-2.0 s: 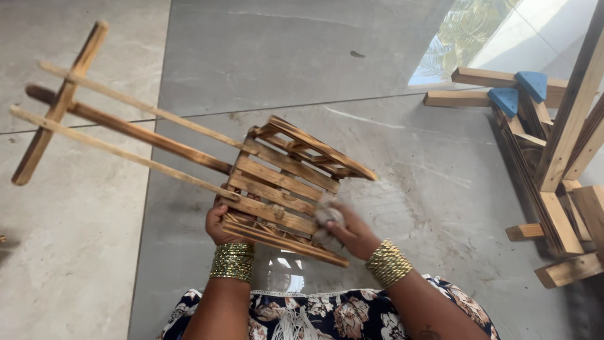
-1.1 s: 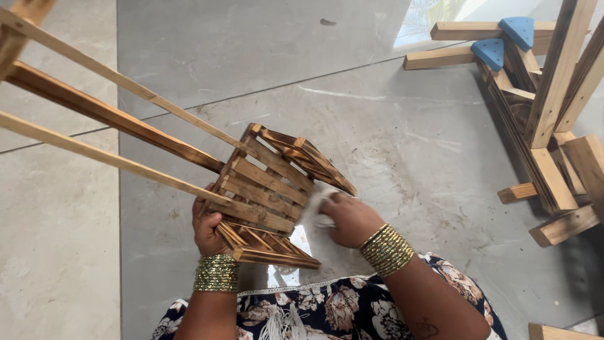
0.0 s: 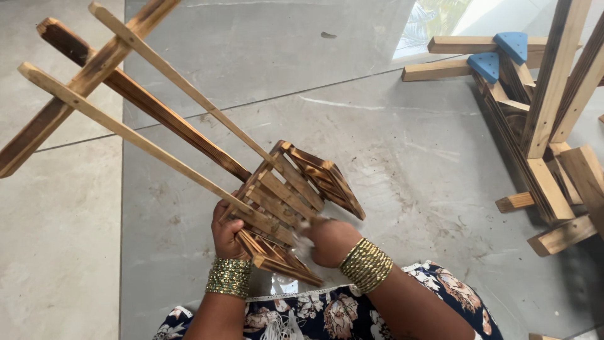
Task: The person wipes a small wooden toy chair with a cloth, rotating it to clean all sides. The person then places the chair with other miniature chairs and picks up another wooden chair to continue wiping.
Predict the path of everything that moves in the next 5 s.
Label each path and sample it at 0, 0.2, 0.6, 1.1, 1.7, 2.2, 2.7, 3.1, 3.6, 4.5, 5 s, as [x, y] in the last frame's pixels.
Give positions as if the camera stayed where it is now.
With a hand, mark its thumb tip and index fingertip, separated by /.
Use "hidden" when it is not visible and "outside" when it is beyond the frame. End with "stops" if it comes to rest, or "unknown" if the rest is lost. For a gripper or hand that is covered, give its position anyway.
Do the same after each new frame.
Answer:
small wooden toy cart with long shafts: [278, 200] [305, 189] [290, 197] [272, 195] [291, 196] [295, 188] [294, 191] [294, 190] [289, 191] [292, 194] [293, 200]
grey-white wiping cloth: [304, 236] [272, 214] [302, 233] [323, 252] [303, 231] [309, 202] [295, 228] [292, 232] [289, 238] stops
left hand: [240, 223]/[239, 193] [254, 227]/[255, 195] [249, 224]/[248, 194] [236, 218]/[231, 193] [255, 224]/[256, 191] [264, 222]/[265, 187] [267, 223]/[267, 188] [267, 220]/[265, 190] [259, 212]/[269, 206] [266, 206]/[273, 208] [264, 202]/[267, 200]
right hand: [310, 251]/[299, 233] [282, 235]/[275, 199] [308, 251]/[303, 225] [320, 257]/[325, 247] [294, 235]/[306, 231] [290, 225]/[286, 211] [288, 228]/[285, 213] [283, 237]/[281, 211] [281, 241]/[279, 214] [282, 248]/[279, 221] [284, 274]/[280, 254]

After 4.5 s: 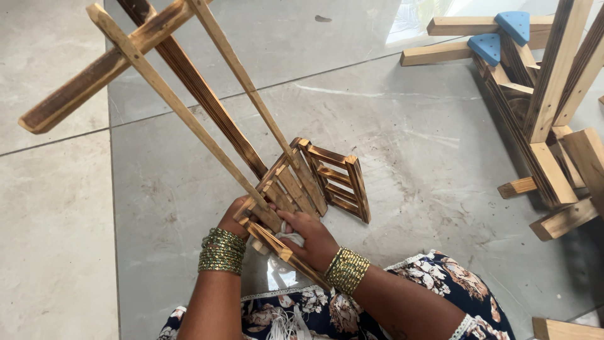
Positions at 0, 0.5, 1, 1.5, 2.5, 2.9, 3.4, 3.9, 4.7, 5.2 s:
small wooden toy cart with long shafts: [291, 186] [292, 192] [300, 185] [299, 182] [309, 181] [319, 195] [322, 191] [329, 187] [325, 187] [331, 182]
grey-white wiping cloth: [289, 234] [293, 232] [295, 220] [295, 217] [315, 182] [299, 164] [330, 98] [404, 101] [433, 30] [398, 80]
left hand: [264, 199]/[271, 200] [262, 195]/[265, 192] [202, 211]/[167, 206] [274, 210]/[264, 193] [300, 209]/[293, 194] [298, 205]/[290, 187] [304, 205]/[297, 187] [308, 204]/[297, 186] [307, 211]/[298, 187] [307, 210]/[297, 187]
right hand: [283, 242]/[279, 214] [286, 269]/[281, 249] [286, 254]/[285, 243] [295, 261]/[291, 239] [333, 158]/[329, 150] [311, 145]/[301, 118] [355, 44]/[359, 15] [480, 15]/outside [377, 78]/[425, 55] [432, 56]/[436, 36]

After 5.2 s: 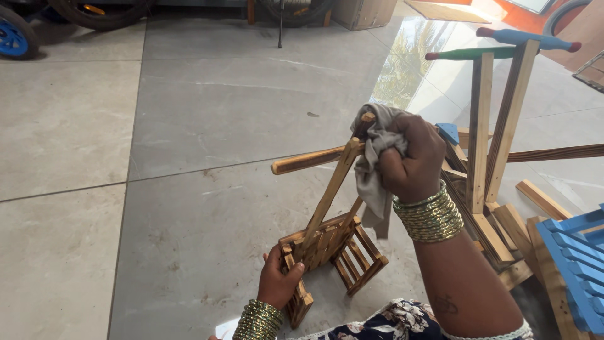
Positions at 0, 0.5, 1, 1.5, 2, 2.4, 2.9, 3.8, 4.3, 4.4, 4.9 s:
small wooden toy cart with long shafts: [321, 241] [304, 243] [337, 241] [307, 233] [307, 260] [318, 232] [310, 243] [317, 235] [323, 233] [322, 234] [297, 229]
grey-white wiping cloth: [376, 161] [331, 181] [325, 175] [366, 181] [326, 182] [405, 182] [340, 200] [355, 192] [482, 85] [513, 60] [442, 146]
left hand: [300, 266]/[292, 245] [303, 262]/[293, 244] [305, 260]/[295, 244] [309, 262]/[294, 241] [303, 261]/[290, 243] [302, 262]/[290, 242] [302, 262]/[291, 243] [305, 260]/[292, 240] [307, 259]/[293, 241] [305, 259]/[294, 240] [276, 247]/[271, 235]
right hand: [395, 148]/[396, 137] [359, 153]/[367, 133] [344, 132]/[351, 112] [383, 178]/[396, 145] [352, 151]/[355, 126] [411, 163]/[423, 142] [366, 182]/[376, 153] [339, 118]/[346, 119] unknown

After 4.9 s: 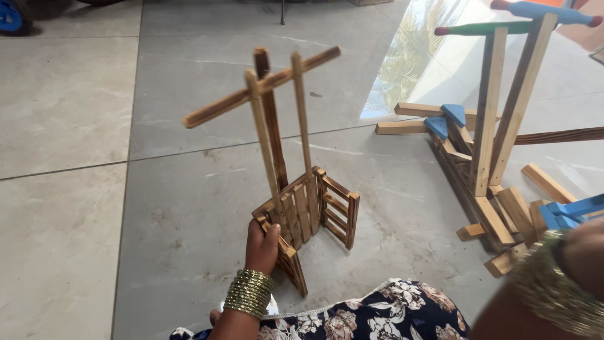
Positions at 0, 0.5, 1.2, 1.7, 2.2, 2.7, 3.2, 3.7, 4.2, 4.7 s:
small wooden toy cart with long shafts: [297, 210] [280, 210] [271, 213] [268, 208] [277, 219] [283, 212] [274, 206] [261, 214] stops
grey-white wiping cloth: [445, 125] [399, 179] [403, 176] [314, 252] [305, 281] [291, 242] [277, 237] [316, 241] [317, 231] [330, 235]
left hand: [276, 226]/[271, 216] [256, 223]/[253, 214] [241, 226]/[240, 216] [229, 229]/[229, 221] [233, 237]/[234, 224] [250, 234]/[247, 222] [246, 230]/[240, 221] [221, 237]/[222, 223] [227, 240]/[235, 226] [215, 242]/[214, 221]
right hand: [562, 201]/[578, 182] [424, 207]/[417, 196] [418, 202]/[417, 187] [345, 260]/[331, 245] [308, 281]/[318, 282] [292, 262]/[283, 245] [292, 252]/[283, 236] [327, 234]/[326, 217] [312, 228]/[315, 220] [354, 210]/[332, 216]

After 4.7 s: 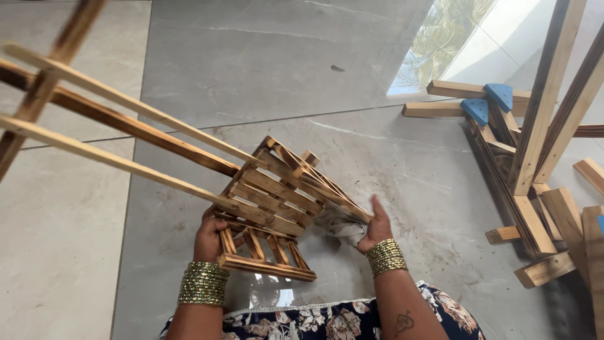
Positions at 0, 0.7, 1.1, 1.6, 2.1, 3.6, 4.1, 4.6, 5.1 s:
small wooden toy cart with long shafts: [274, 195] [266, 204] [266, 207] [270, 229] [276, 229] [299, 229] [289, 221] [290, 214] [296, 218]
grey-white wiping cloth: [342, 225] [331, 242] [374, 214] [317, 235] [336, 220] [393, 187] [381, 218] [370, 220] [301, 287]
left hand: [221, 224]/[221, 202] [160, 210]/[207, 186] [162, 212]/[199, 190] [166, 220]/[204, 197] [179, 216]/[226, 199] [222, 208]/[265, 203] [208, 209]/[251, 197] [216, 206]/[254, 198] [211, 209]/[255, 198]
right hand: [370, 200]/[345, 204] [334, 257]/[338, 218] [374, 225]/[376, 210] [302, 282]/[301, 269] [349, 215]/[355, 200] [406, 174]/[402, 169] [421, 203]/[412, 208] [393, 210]/[375, 213] [281, 330]/[269, 316]

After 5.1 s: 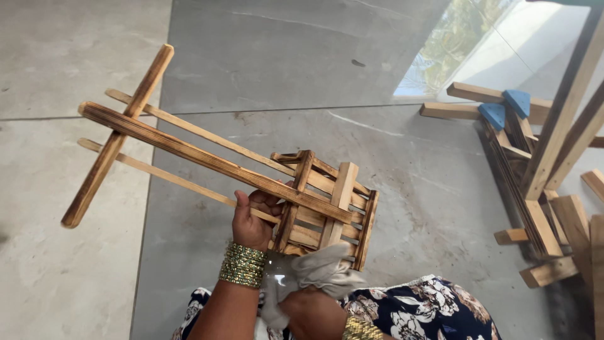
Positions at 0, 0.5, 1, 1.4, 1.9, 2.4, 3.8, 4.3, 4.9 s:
small wooden toy cart with long shafts: [316, 206] [308, 205] [301, 206] [305, 208] [328, 187] [320, 210] outside outside outside
grey-white wiping cloth: [316, 272] [348, 259] [373, 214] [363, 241] [364, 233] [392, 201] hidden outside outside
left hand: [235, 190]/[278, 184] [221, 195]/[261, 186] [208, 199]/[248, 189] [207, 197]/[252, 186] [232, 190]/[236, 188] [240, 192]/[261, 191] [396, 229]/[411, 215] [433, 329]/[441, 320] outside
right hand: [295, 311]/[285, 297] [327, 271]/[332, 241] [374, 228]/[358, 225] [379, 218]/[386, 201] [378, 217]/[387, 202] [374, 238]/[389, 228] outside outside outside

